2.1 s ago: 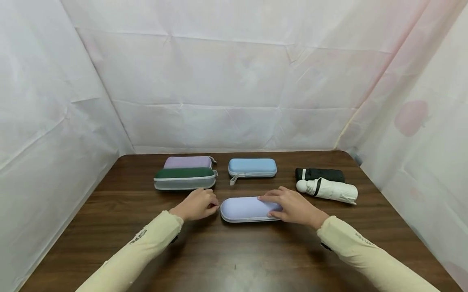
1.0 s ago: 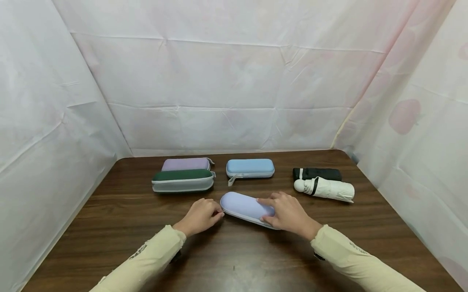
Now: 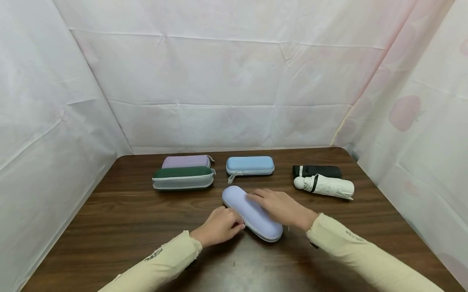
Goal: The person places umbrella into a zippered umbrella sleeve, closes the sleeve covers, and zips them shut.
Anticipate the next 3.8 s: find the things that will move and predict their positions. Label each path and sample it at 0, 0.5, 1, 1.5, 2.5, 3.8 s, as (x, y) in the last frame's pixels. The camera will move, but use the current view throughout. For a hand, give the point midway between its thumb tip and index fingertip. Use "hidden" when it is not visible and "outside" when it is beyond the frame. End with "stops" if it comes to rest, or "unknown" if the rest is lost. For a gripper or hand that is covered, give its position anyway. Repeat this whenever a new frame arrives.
left hand: (242, 230) (238, 231) (236, 232) (232, 233) (218, 231) (227, 233)
right hand: (252, 205) (247, 210) (247, 208) (254, 213) (258, 212) (258, 216)

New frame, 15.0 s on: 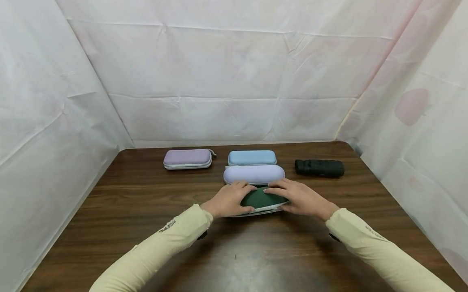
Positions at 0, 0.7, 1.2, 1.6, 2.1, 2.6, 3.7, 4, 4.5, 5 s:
dark green umbrella case: (257, 200) (257, 203) (255, 204) (255, 204) (256, 204) (255, 204) (256, 206) (256, 210) (260, 212) (259, 217)
left hand: (255, 200) (255, 207) (240, 192) (241, 194) (235, 195) (222, 199) (230, 212) (240, 216) (241, 218) (237, 221)
right hand: (271, 202) (269, 209) (261, 205) (261, 206) (262, 206) (262, 205) (259, 209) (257, 212) (251, 206) (247, 207)

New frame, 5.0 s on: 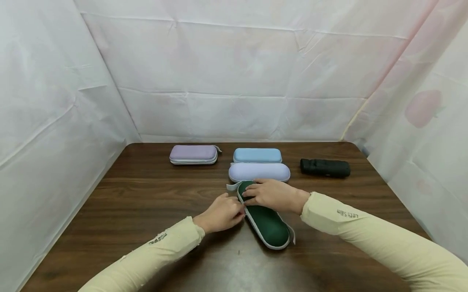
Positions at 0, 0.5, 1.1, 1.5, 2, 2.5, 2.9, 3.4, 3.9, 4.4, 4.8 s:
dark green umbrella case: (263, 215) (260, 219) (260, 213) (259, 209) (261, 207) (261, 207) (263, 207) (263, 206) (259, 194) stops
left hand: (241, 218) (237, 223) (226, 219) (223, 218) (227, 221) (233, 225) (236, 216) (236, 205) (234, 195) (233, 193) (229, 193)
right hand: (252, 204) (264, 209) (269, 208) (270, 207) (269, 206) (269, 205) (273, 207) (280, 206) (275, 194) (275, 192) (281, 192)

